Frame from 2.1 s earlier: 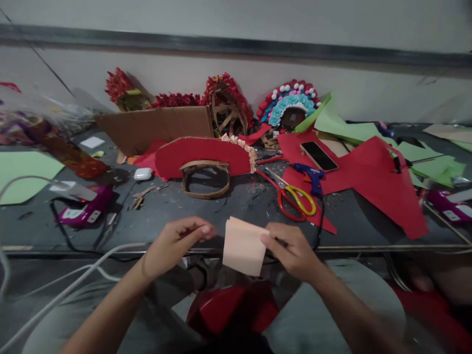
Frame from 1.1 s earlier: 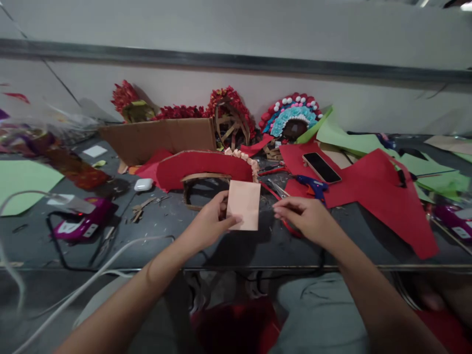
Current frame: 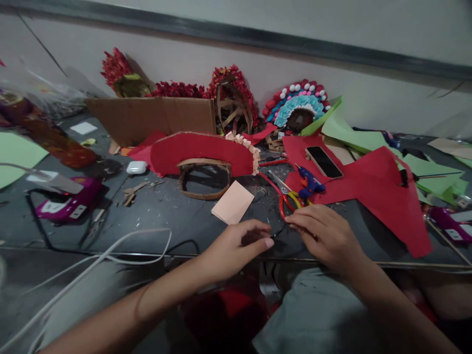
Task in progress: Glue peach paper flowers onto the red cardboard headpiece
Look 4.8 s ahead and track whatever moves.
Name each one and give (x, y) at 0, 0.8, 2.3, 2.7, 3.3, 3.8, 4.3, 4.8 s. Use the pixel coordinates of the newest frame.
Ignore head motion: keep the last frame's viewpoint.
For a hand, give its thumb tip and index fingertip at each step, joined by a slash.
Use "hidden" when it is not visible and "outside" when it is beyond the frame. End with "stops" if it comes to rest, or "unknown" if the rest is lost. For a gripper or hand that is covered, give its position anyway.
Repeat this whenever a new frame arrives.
black glue gun power cord: (279, 232) (266, 226) (270, 228) (274, 227) (272, 233) (264, 243) stops
left hand: (272, 242)/(274, 235) (262, 235)/(264, 234) (261, 234)/(266, 235) (265, 233)/(269, 232) (266, 237)/(273, 238) (261, 248)/(256, 259) (263, 242)/(266, 253) (263, 245)/(261, 259)
right hand: (297, 223)/(286, 220) (277, 230)/(272, 228) (281, 236)/(279, 234) (286, 234)/(282, 231) (280, 237)/(276, 237) (270, 245)/(271, 254) (278, 242)/(273, 247) (273, 243)/(270, 249)

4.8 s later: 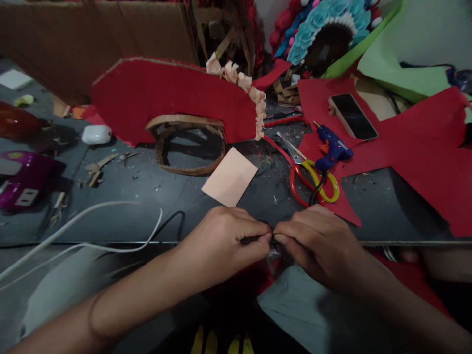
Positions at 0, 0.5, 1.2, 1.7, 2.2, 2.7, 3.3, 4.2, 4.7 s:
black glue gun power cord: (273, 234) (276, 236) (280, 231) (275, 234) (280, 231) (283, 230) (287, 230) (279, 231) (283, 229)
left hand: (268, 238)/(264, 256) (268, 236)/(269, 253) (273, 233)/(276, 237) (269, 239)/(272, 242) (271, 236)/(274, 239) (272, 242)/(273, 247) (277, 271)/(292, 285) (272, 240)/(275, 240) (274, 237)/(281, 236)
right hand: (281, 235)/(277, 239) (289, 239)/(281, 239) (288, 235)/(282, 234) (283, 238)/(277, 240) (286, 232)/(282, 234) (298, 232)/(291, 232) (301, 232)/(295, 228) (288, 238)/(281, 233) (293, 234)/(288, 231)

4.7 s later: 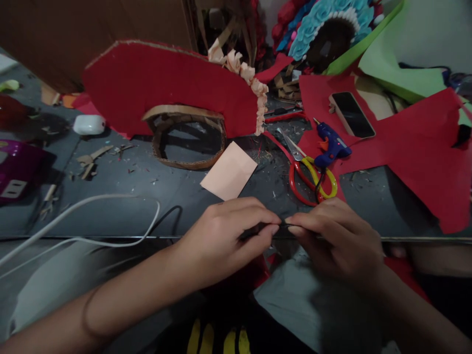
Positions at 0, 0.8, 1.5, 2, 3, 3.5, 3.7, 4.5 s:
black glue gun power cord: (283, 223) (274, 227) (279, 223) (276, 225) (283, 222) (266, 251) (254, 242) hidden
left hand: (274, 231)/(281, 230) (264, 237)/(262, 235) (270, 229)/(274, 230) (267, 236)/(263, 234) (269, 220)/(273, 228) (250, 202)/(256, 216) (225, 189)/(222, 208) (231, 190)/(233, 173)
right hand: (293, 229)/(288, 226) (284, 233)/(278, 228) (289, 228)/(283, 224) (284, 229)/(277, 224) (296, 226)/(291, 224) (270, 250)/(272, 251) (268, 243)/(265, 245) (250, 199)/(254, 175)

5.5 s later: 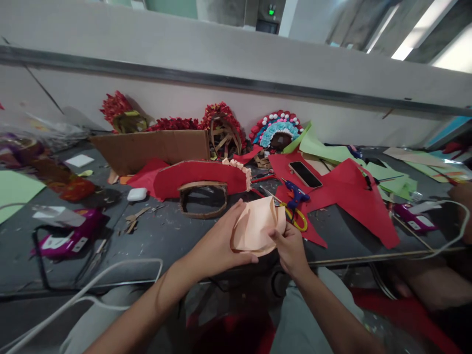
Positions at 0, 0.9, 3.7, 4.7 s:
peach paper sheet: (257, 226) (248, 216) (222, 271) (246, 215)
left hand: (254, 258)/(244, 205) (215, 208)/(217, 215) unknown
right hand: (268, 231)/(267, 228) (265, 231)/(291, 205) (268, 224)/(275, 221) unknown

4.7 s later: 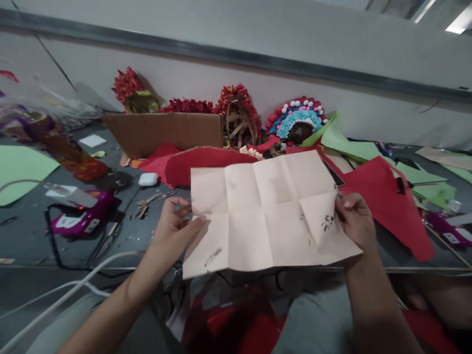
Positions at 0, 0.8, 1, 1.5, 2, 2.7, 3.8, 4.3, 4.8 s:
peach paper sheet: (263, 210) (242, 219) (240, 217) (239, 202) (243, 216) (247, 220) (255, 214) (302, 196) (264, 220)
left hand: (210, 217)/(192, 209) (187, 227)/(187, 209) (180, 224)/(181, 209) (168, 214)/(168, 207) (192, 234)/(188, 239) (221, 251)/(234, 237) (248, 230)/(253, 228) (204, 203)/(208, 200) (250, 231)/(256, 231)

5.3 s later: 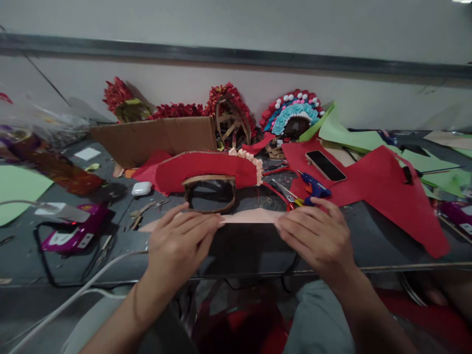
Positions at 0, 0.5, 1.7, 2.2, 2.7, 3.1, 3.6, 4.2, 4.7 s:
peach paper sheet: (249, 216) (237, 187) (259, 251) (248, 247) (248, 251) (248, 265) (246, 282) (245, 281) (242, 269)
left hand: (211, 225)/(222, 223) (194, 207)/(194, 210) (214, 219)/(216, 221) (211, 215)/(201, 202) (216, 218)/(214, 203) (208, 224)/(209, 222) (225, 236)/(227, 231) (232, 243)/(234, 249) (212, 243)/(216, 244)
right hand: (284, 223)/(279, 223) (267, 226)/(265, 211) (299, 208)/(300, 215) (276, 213)/(281, 187) (280, 215)/(275, 198) (279, 217)/(277, 210) (273, 225)/(271, 224) (244, 239)/(240, 242) (286, 219)/(281, 224)

